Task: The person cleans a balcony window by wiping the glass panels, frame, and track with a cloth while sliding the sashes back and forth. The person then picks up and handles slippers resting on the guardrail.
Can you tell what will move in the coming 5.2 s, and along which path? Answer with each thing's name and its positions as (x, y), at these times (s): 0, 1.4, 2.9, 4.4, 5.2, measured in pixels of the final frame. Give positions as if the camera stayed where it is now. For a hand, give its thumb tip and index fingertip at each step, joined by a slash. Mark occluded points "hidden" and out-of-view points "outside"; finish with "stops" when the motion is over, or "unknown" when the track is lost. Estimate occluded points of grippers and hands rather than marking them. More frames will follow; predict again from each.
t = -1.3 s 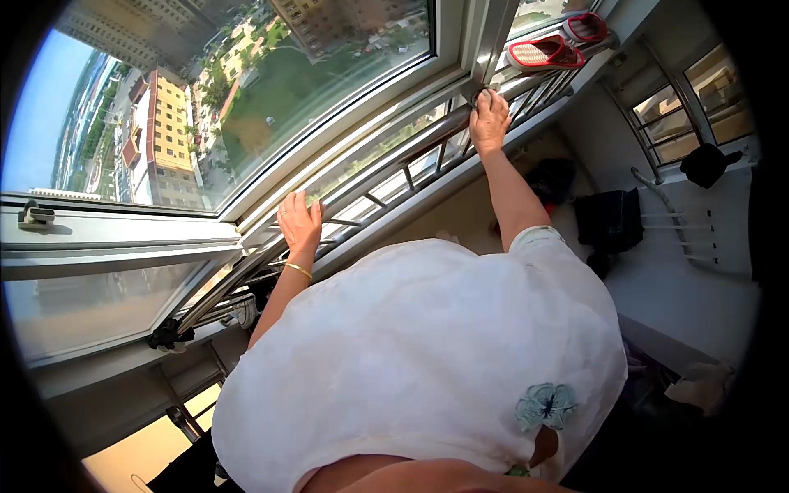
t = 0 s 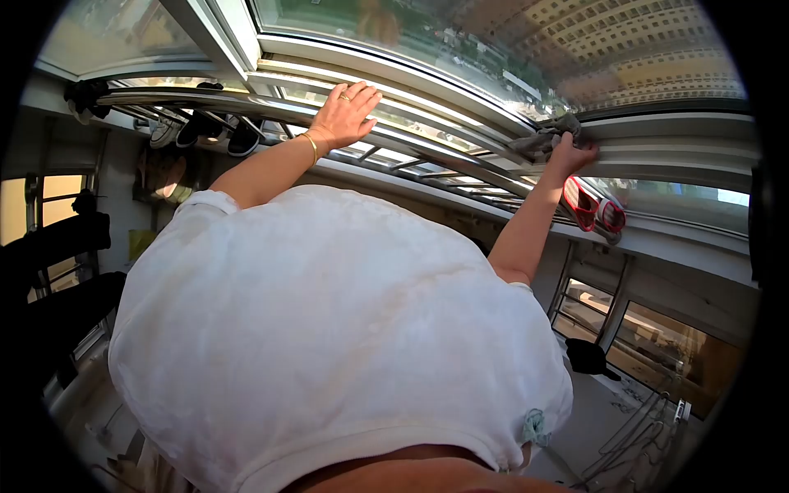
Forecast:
gray cleaning cloth: (546, 138) (483, 111) (327, 59) (487, 115) (482, 111)
sliding glass window sash: (493, 52) (414, 42) (225, 35) hidden hidden
left hand: (374, 120)/(380, 95) (372, 121)/(382, 101) (366, 127)/(375, 111) (372, 125)/(379, 109) outside/(167, 2)
right hand: (568, 133)/(594, 140) (501, 99)/(528, 73) (331, 51)/(321, 30) (487, 119)/(493, 117) (495, 118)/(493, 108)

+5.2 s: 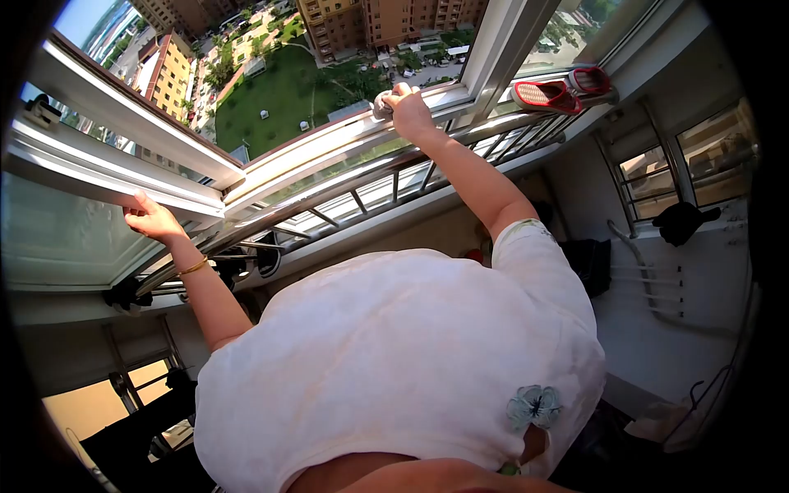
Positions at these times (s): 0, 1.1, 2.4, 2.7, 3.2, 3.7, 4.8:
gray cleaning cloth: (383, 106) (479, 10) (509, 68) (510, 58) (482, 103) (543, 3) (466, 122)
sliding mesh screen sash: (74, 228) (99, 144) (318, 44) (306, 21) stops
left hand: (136, 192)/(131, 204) (233, 135)/(217, 129) (486, 93)/(486, 67) (386, 188)/(391, 168) (388, 180)/(393, 150) stops
right hand: (397, 101)/(389, 96) (505, 13)/outside (502, 85)/(507, 70) (523, 53)/(523, 39) (489, 96)/(489, 87) (524, 10)/outside (458, 129)/(466, 122)

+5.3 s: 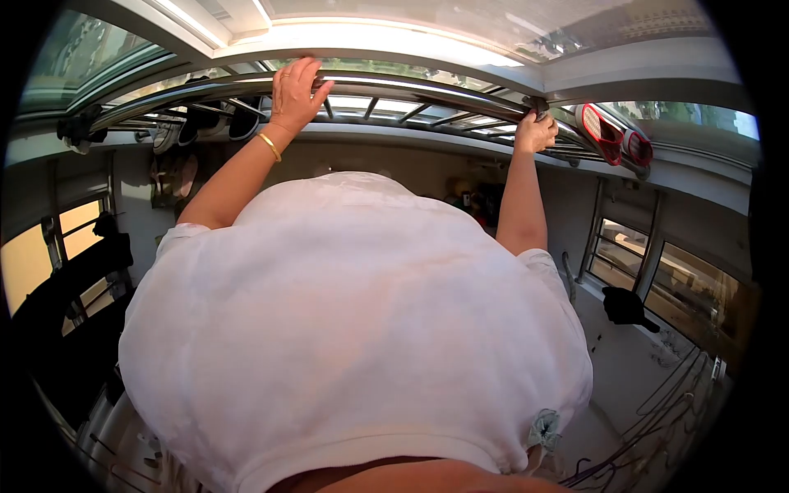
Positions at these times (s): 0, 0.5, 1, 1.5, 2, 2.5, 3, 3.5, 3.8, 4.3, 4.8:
gray cleaning cloth: (539, 108) (465, 58) (233, 61) (150, 58) (224, 49) (170, 98) (130, 85) (129, 85) (166, 76) (146, 78) (143, 83)
left hand: (330, 84)/(320, 64) (204, 70)/(185, 58) (201, 75)/(191, 59) (184, 70)/(191, 61) (176, 76)/(175, 70) (169, 100)/(175, 85) (137, 85)/(133, 85) (133, 88)/(134, 85) (178, 78)/(180, 75) (155, 81)/(157, 77) (140, 86)/(139, 83)
right hand: (528, 108)/(538, 112) (461, 69)/(474, 56) (248, 69)/(234, 53) (170, 56)/(143, 58) (228, 75)/(219, 71) (183, 108)/(160, 94) (265, 97)/(235, 83) stops

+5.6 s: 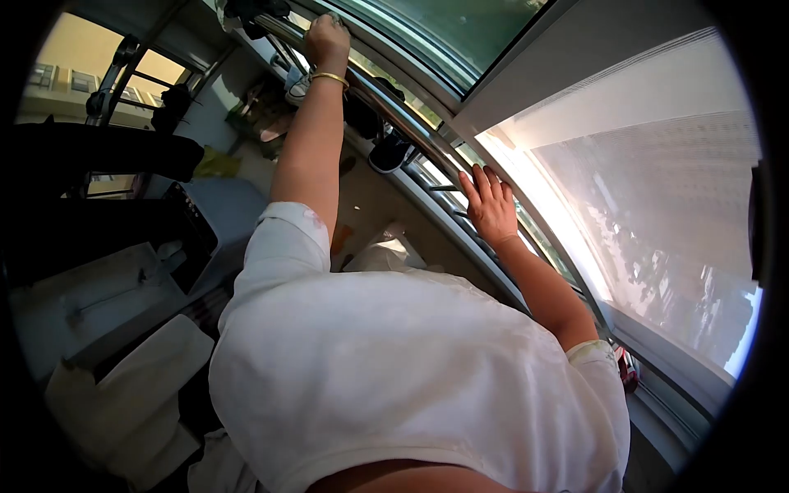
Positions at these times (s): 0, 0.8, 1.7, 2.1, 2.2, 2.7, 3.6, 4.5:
gray cleaning cloth: (335, 20) (296, 2) (343, 31) (430, 105) (417, 93) (445, 123) (484, 140) (606, 201)
left hand: (342, 24)/(337, 24) (305, 7)/(300, 10) (353, 34)/(345, 36) (438, 120)/(446, 112) (420, 106)/(429, 99) (447, 128)/(443, 120) (484, 154)/(480, 146) (540, 240)/(564, 178)
right hand: (476, 199)/(463, 170) (474, 199)/(462, 172) (475, 201)/(462, 170) (476, 201)/(463, 170) (477, 201)/(464, 171) (478, 200)/(466, 173) (462, 196)/(486, 155) (601, 212)/(627, 197)

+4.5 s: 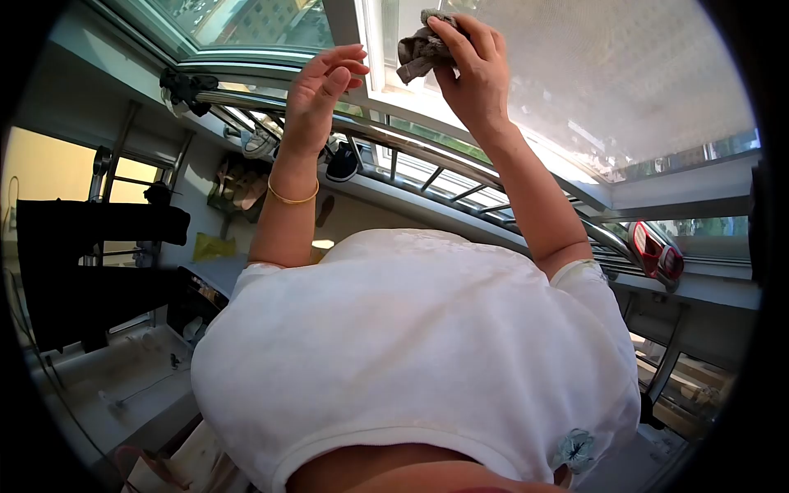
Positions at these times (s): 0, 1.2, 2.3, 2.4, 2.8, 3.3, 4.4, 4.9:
gray cleaning cloth: (425, 49) hidden (338, 57) (333, 84) (252, 67) (141, 25) (228, 49) (198, 22)
right hand: (439, 63)/(429, 32) outside (333, 89)/(334, 82) (321, 103)/(320, 101) (281, 95)/(257, 60) (367, 141)/(339, 132) stops

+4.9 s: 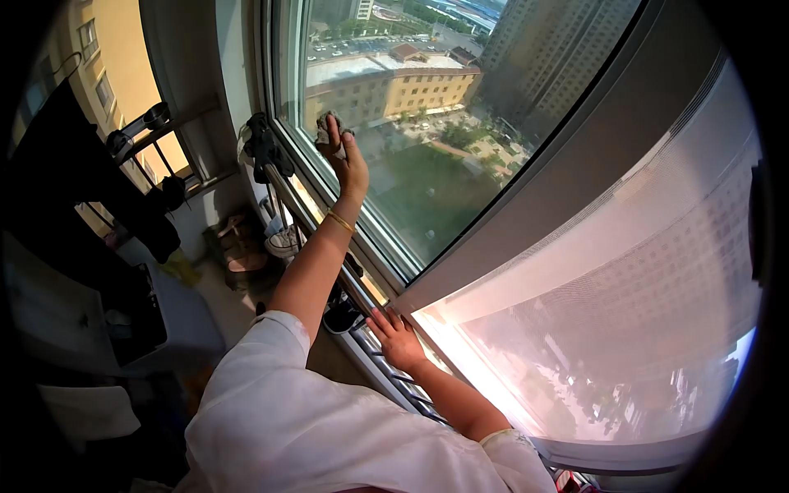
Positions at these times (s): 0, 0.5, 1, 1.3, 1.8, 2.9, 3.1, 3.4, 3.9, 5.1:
gray cleaning cloth: (329, 132) (327, 37) outside outside outside hidden hidden hidden hidden (467, 397)
left hand: (354, 134)/(339, 113) (356, 50)/(342, 29) outside outside outside unknown

